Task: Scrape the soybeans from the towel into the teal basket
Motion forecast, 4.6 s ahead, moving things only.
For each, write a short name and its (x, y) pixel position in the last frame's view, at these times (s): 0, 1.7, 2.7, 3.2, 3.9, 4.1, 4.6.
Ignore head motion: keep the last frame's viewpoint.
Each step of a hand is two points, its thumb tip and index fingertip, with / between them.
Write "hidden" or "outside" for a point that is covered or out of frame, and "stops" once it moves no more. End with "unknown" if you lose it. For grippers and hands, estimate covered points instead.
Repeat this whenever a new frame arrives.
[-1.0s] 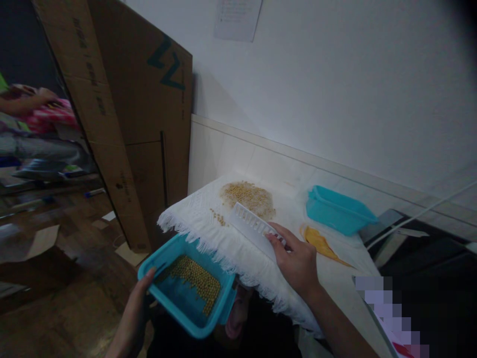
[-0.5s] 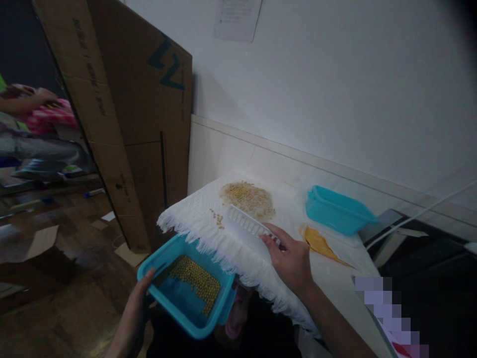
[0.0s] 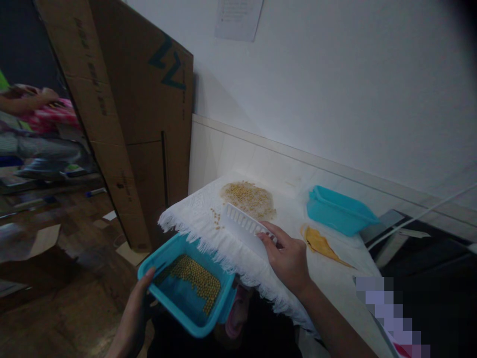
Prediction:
white slotted plastic scraper: (247, 228) (241, 220) (234, 229) (243, 219) (234, 223) (229, 227) (239, 213)
small cluster of loose soybeans: (216, 219) (215, 215) (215, 215) (216, 215) (211, 224) (205, 228) (212, 213)
right hand: (262, 232)/(257, 224) (257, 222)/(252, 215) (255, 231)/(249, 222) (257, 221)/(254, 214) (249, 223)/(244, 216) (246, 228)/(239, 221) (252, 212)/(248, 206)

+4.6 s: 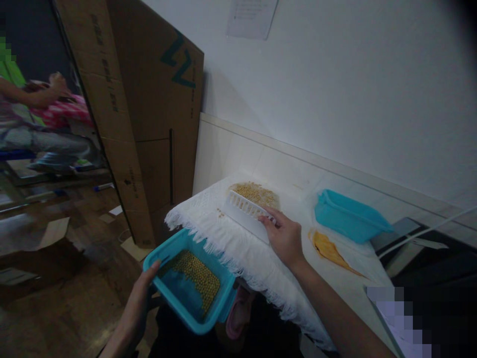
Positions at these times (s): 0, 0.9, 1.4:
teal basket with soybeans: (192, 279) (187, 272) (188, 269)
white slotted plastic scraper: (248, 215) (231, 206) (221, 213)
small cluster of loose soybeans: (221, 213) (216, 214) (207, 220)
left hand: (158, 260)/(166, 259) (156, 246)/(165, 251) (158, 243)/(168, 249)
right hand: (263, 215)/(258, 208) (243, 205)/(239, 197) (235, 213)/(231, 206)

